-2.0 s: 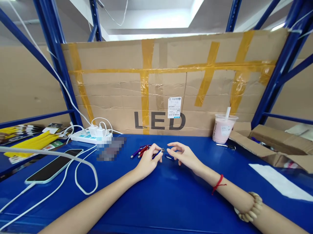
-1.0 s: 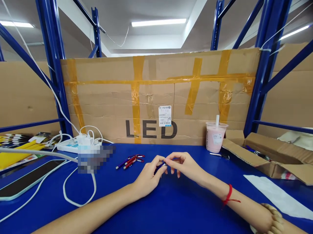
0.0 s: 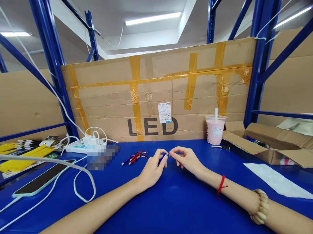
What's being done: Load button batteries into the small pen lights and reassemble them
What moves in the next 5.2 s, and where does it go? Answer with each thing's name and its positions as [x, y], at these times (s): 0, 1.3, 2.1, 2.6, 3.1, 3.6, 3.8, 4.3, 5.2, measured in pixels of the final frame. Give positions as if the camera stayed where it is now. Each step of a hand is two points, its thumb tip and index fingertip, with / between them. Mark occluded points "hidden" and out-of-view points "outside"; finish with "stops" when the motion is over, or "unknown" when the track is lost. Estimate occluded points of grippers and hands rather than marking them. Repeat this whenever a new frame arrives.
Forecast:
blue pen light: [163, 157] [163, 158] [167, 161] [170, 167] [168, 165] [167, 161] [164, 158] [165, 159] [166, 160]
left hand: [167, 156]/[168, 155] [170, 159]/[170, 157] [169, 163]/[172, 161] [171, 168]/[173, 174] [170, 165]/[174, 169] [169, 162]/[171, 167] [167, 158]/[170, 160] [167, 159]/[171, 158] [169, 161]/[172, 161]
right hand: [169, 152]/[169, 154] [170, 152]/[172, 153] [171, 162]/[173, 162] [173, 170]/[177, 170] [171, 163]/[178, 173] [168, 158]/[173, 169] [170, 157]/[172, 158] [172, 158]/[170, 157] [172, 159]/[172, 158]

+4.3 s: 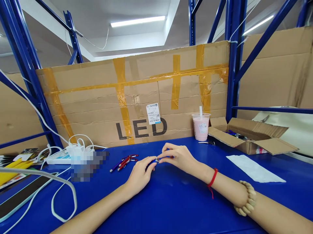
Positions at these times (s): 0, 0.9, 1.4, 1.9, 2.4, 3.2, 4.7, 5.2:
left hand: [156, 161]/[160, 160] [157, 163]/[161, 163] [158, 166]/[161, 168] [158, 165]/[162, 166] [158, 164]/[162, 166] [159, 166]/[162, 165] [157, 164]/[160, 162] [157, 164]/[159, 160]

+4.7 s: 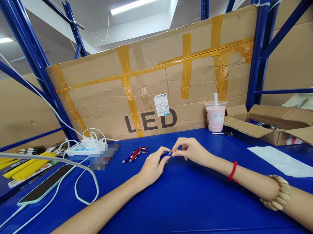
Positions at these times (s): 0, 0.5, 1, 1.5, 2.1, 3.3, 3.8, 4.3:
right hand: [171, 154]/[173, 154] [170, 152]/[173, 154] [170, 153]/[175, 157] [173, 154]/[177, 162] [169, 151]/[178, 162] [169, 152]/[176, 161] [170, 151]/[170, 150] [172, 152]/[170, 150]

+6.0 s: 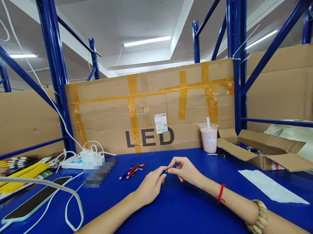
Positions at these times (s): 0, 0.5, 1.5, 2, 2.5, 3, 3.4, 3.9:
right hand: [165, 171]/[170, 169] [166, 172]/[171, 171] [167, 175]/[172, 174] [168, 176]/[172, 175] [169, 177]/[171, 175] stops

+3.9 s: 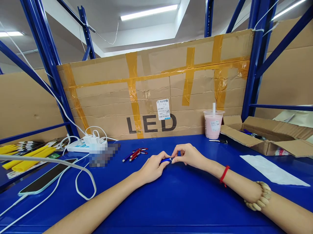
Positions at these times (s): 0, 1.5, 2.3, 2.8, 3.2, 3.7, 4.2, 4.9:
blue pen light: [166, 160] [167, 161] [167, 159] [169, 159] [170, 161] [168, 161] [168, 159] [165, 153]
left hand: [169, 161]/[171, 161] [169, 162]/[173, 161] [169, 162]/[172, 160] [171, 161]/[174, 160] [170, 162]/[174, 165] [169, 162]/[172, 165] [170, 160]/[176, 155] [167, 154]/[171, 156]
right hand: [170, 161]/[173, 159] [170, 164]/[175, 160] [170, 162]/[173, 160] [173, 160]/[176, 160] [173, 163]/[177, 164] [171, 161]/[176, 166] [170, 156]/[176, 164] [170, 153]/[173, 155]

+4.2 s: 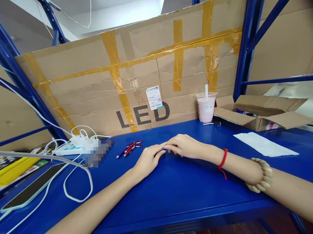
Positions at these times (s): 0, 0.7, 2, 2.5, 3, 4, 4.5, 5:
blue pen light: [163, 150] [159, 144] [159, 144] [159, 145] [160, 146] [160, 149] stops
left hand: [165, 151]/[170, 144] [161, 145]/[165, 146] [161, 144]/[163, 150] [161, 145]/[164, 148] [162, 148]/[166, 149] [162, 149]/[163, 152] stops
right hand: [165, 146]/[171, 153] [164, 144]/[167, 145] [164, 144]/[163, 141] [164, 143]/[164, 142] [165, 145]/[166, 146] [166, 147]/[166, 148] [164, 154]/[166, 152] [163, 151]/[165, 151]

